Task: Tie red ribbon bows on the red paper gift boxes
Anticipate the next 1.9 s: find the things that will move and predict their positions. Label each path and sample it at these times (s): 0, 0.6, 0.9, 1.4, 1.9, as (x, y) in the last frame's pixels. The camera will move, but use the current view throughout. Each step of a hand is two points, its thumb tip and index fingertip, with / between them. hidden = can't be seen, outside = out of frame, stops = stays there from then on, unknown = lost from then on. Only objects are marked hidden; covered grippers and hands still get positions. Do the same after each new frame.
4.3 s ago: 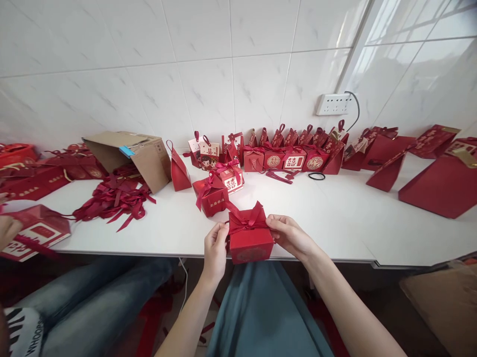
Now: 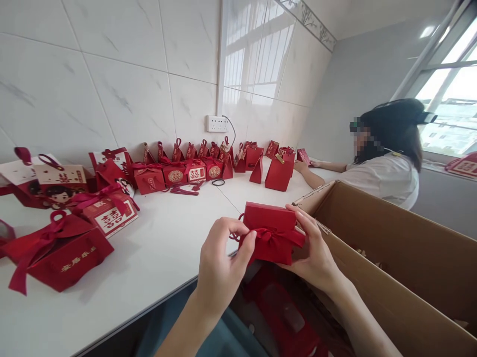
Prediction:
red gift box with bow and cord handles: (268, 234) (270, 233) (279, 228) (316, 216) (356, 207)
left hand: (249, 232)/(247, 239) (259, 251)/(265, 249) (236, 222)/(237, 225) (219, 249)/(236, 231) (217, 249)/(235, 231)
right hand: (277, 253)/(297, 213) (275, 256)/(301, 216) (282, 249)/(309, 207) (343, 219)/(325, 209) (385, 207)/(369, 204)

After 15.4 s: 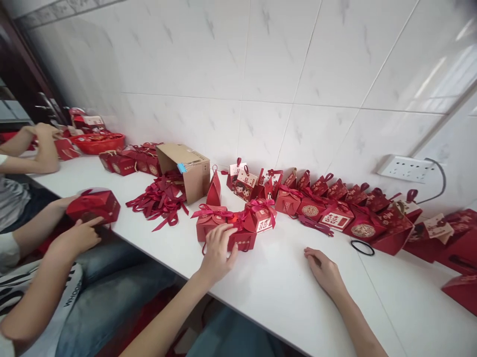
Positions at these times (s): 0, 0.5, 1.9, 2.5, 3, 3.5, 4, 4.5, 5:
red gift box with satin ribbon and gold lettering: (240, 232) (240, 232) (244, 230) (263, 256) (270, 261) (271, 263) (272, 265) (270, 264) (268, 263)
left hand: (232, 243)/(236, 230) (235, 261)/(232, 236) (250, 247)/(228, 223) (261, 273)/(243, 237) (265, 288)/(251, 242) unknown

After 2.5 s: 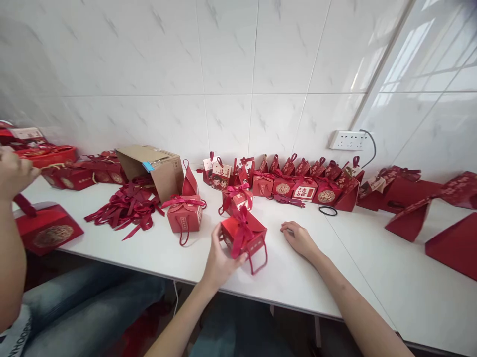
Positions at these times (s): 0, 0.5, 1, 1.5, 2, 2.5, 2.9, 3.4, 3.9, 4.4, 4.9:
red gift box with satin ribbon and gold lettering: (244, 236) (252, 240) (253, 242) (253, 243) (251, 243) (250, 243) (249, 242) (251, 242) (254, 243) (258, 247) (257, 247)
left hand: (243, 251)/(221, 223) (249, 265)/(231, 226) unknown
right hand: (285, 231)/(280, 233) (285, 233)/(279, 235) (284, 232)/(279, 235) (282, 237)/(279, 236) (280, 239)/(278, 235) (281, 235)/(276, 234) (283, 234)/(277, 233) (283, 234)/(277, 234) (281, 233)/(278, 234) (295, 248)/(286, 245) (275, 257)/(280, 278)

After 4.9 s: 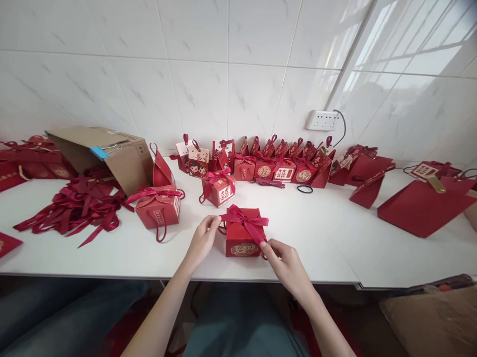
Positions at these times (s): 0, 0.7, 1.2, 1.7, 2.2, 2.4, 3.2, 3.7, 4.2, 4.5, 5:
red gift box with satin ribbon and gold lettering: (243, 233) (244, 234) (245, 234) (244, 234) (246, 236) (245, 235) (246, 241) (245, 239) (247, 242) stops
left hand: (221, 217)/(223, 224) (197, 217)/(191, 227) (175, 223)/(170, 231) (160, 230)/(153, 245) (166, 231)/(159, 245) (166, 236)/(160, 236) (230, 228)/(219, 242) (228, 229)/(216, 243) (226, 227)/(216, 240) (226, 234)/(228, 226) (231, 222)/(234, 227)
right hand: (262, 241)/(267, 261) (299, 225)/(303, 243) (330, 227)/(337, 247) (339, 235)/(347, 255) (335, 238)/(343, 257) (337, 241)/(342, 257) (262, 231)/(273, 242) (264, 234)/(273, 242) (270, 228)/(269, 237) (250, 219)/(246, 226) (250, 218)/(239, 218)

